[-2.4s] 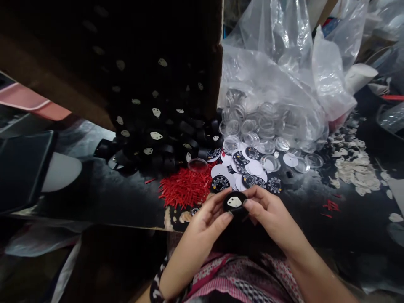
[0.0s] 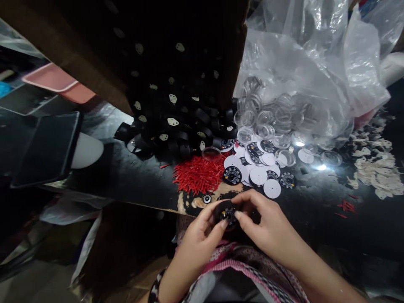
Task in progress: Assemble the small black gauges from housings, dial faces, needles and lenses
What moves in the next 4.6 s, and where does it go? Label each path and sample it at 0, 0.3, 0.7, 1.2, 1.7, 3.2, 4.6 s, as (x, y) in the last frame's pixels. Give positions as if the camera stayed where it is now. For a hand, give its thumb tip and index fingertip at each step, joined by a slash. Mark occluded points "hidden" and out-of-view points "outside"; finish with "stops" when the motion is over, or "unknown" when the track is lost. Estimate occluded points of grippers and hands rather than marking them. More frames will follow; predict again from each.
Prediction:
round black gauge housing: (226, 215) (188, 205) (192, 205) (213, 197) (231, 190) (241, 190) hidden
black printed dial face: (228, 216) (188, 206) (186, 208) (212, 198) (234, 189) (245, 190) hidden
small red needle: hidden hidden hidden (224, 197) (235, 194) (243, 191) hidden
left hand: (228, 215)/(226, 202) (192, 207)/(190, 199) (190, 206)/(196, 193) unknown
right hand: (238, 210)/(232, 202) (217, 191)/(217, 193) (223, 196)/(218, 197) (232, 195)/(232, 200) (243, 193)/(241, 199) (288, 160)/(289, 152) (234, 200)/(228, 206)

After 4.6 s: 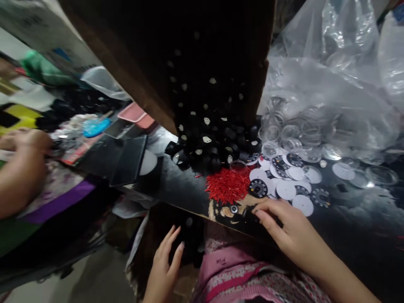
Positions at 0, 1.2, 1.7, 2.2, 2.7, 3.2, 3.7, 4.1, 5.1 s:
round black gauge housing: (179, 158) (240, 221) (246, 208) (243, 201) (262, 212) (252, 222) (227, 199) (235, 197) (244, 195)
black printed dial face: (286, 190) (286, 190) (285, 190) (269, 208) (265, 215) (253, 223) (224, 199) (232, 197) (244, 194)
small red needle: hidden hidden hidden hidden hidden hidden hidden (246, 193) (250, 204)
left hand: (186, 239)/(185, 228) (234, 206)/(243, 202) (238, 196)/(248, 196) (237, 198)/(245, 187) (259, 206)/(264, 197) (254, 225)/(256, 208) (222, 200)/(223, 191) (230, 198)/(230, 188) (241, 199)/(239, 184)
right hand: (259, 210)/(254, 216) (255, 228)/(245, 198) (288, 190)/(288, 186) (275, 204)/(271, 196) (272, 206)/(266, 205) (263, 220)/(257, 211) (245, 192)/(249, 193) (249, 196)/(251, 199) (256, 206)/(256, 210)

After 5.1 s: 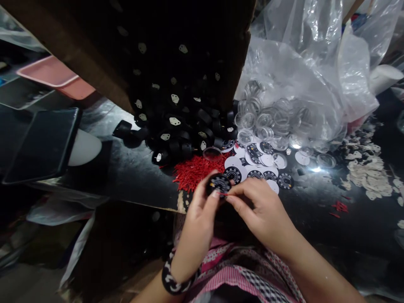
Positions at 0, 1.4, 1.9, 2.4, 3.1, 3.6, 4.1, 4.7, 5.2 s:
round black gauge housing: (218, 185) (228, 192) (231, 191) (235, 182) (231, 212) hidden hidden hidden hidden
round black gauge housing: (160, 157) (160, 157) (160, 157) (160, 157) (160, 157) (152, 161) (214, 210) (219, 205) (234, 190)
black printed dial face: (219, 184) (232, 191) (236, 191) (238, 182) hidden hidden hidden hidden hidden
black printed dial face: (255, 176) (255, 176) (255, 176) (255, 176) (255, 176) (255, 176) (255, 176) (257, 178) (246, 193)
small red needle: (225, 194) (233, 192) (234, 191) (238, 183) hidden hidden hidden hidden hidden
clear round lens: hidden hidden (266, 146) (242, 181) hidden hidden hidden hidden hidden
left hand: (215, 189)/(213, 174) (224, 197)/(226, 183) (227, 196)/(226, 179) (227, 183)/(235, 179) (225, 220)/(228, 202) (159, 162)/(144, 148) (210, 218)/(209, 196) (207, 196)/(219, 192) (227, 188)/(232, 177)
right hand: (231, 195)/(231, 200) (239, 194)/(237, 197) (266, 139)/(270, 136) (258, 176)/(249, 166) (240, 187)/(240, 197) (222, 202)/(220, 212) (218, 204)/(216, 203) (261, 174)/(260, 175) (252, 185)/(252, 187)

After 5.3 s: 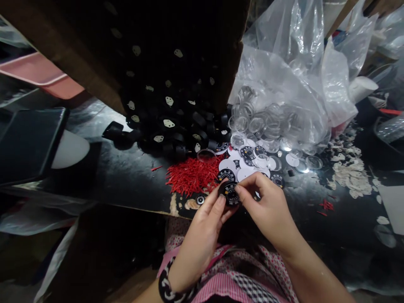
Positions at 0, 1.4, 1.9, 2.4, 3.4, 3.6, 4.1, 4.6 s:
round black gauge housing: (229, 194) (202, 196) (208, 192) (221, 198) (226, 195) (229, 195) (227, 194) (229, 206)
black printed dial face: (230, 194) (203, 196) (210, 191) (224, 200) (226, 196) (229, 196) (228, 195) hidden
small red needle: hidden (219, 192) (221, 200) (226, 203) (227, 196) (230, 197) (228, 195) hidden
clear round lens: hidden hidden hidden (275, 163) (275, 163) (275, 163) (277, 161) (229, 202)
left hand: (224, 194)/(228, 181) (203, 197)/(208, 188) (212, 195)/(209, 180) (225, 204)/(223, 191) (220, 199)/(223, 188) (223, 200)/(223, 185) (218, 194)/(223, 184) (234, 206)/(234, 189)
right hand: (240, 187)/(241, 190) (225, 194)/(225, 197) (228, 199)/(227, 203) (232, 202)/(233, 212) (232, 199)/(231, 202) (248, 180)/(247, 176) (270, 163)/(267, 161) (233, 185)/(232, 194)

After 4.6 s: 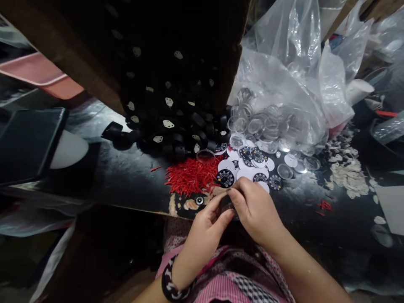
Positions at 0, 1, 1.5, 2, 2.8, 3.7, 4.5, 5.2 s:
round black gauge housing: (227, 206) (208, 238) hidden hidden hidden hidden hidden hidden
round black gauge housing: hidden hidden (159, 149) (181, 165) (218, 192) (227, 205) (199, 193) (191, 196)
black printed dial face: (260, 178) (260, 178) (260, 178) (257, 180) (235, 198) (229, 205) (200, 193) (192, 196)
left hand: (232, 206)/(232, 190) (206, 240)/(210, 221) (160, 164)/(172, 145) unknown
right hand: (231, 186)/(231, 195) (232, 206)/(234, 213) (218, 208)/(217, 217) (247, 182)/(249, 169) (239, 191)/(234, 187) (236, 200)/(233, 194) (218, 187)/(222, 191) (217, 189)/(222, 188)

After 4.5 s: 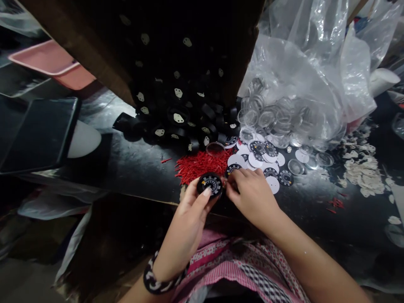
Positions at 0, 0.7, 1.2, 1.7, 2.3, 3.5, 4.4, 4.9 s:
round black gauge housing: (210, 185) (202, 188) (197, 190) (196, 187) (208, 185) (224, 182) (226, 199) (228, 188)
black printed dial face: (210, 185) (203, 188) (198, 191) (195, 186) (208, 185) (227, 182) (230, 186) (232, 188)
small red needle: (225, 180) (228, 180) (282, 193) (320, 199) stops
small red needle: hidden hidden hidden hidden (222, 184) (228, 189) (232, 205) (232, 190)
right hand: (227, 180)/(231, 184) (227, 182)/(231, 181) (286, 197)/(281, 196) (222, 178)/(223, 178) (223, 181)/(224, 182) (234, 188)/(233, 192) (237, 202)/(242, 212) (239, 192)/(234, 192)

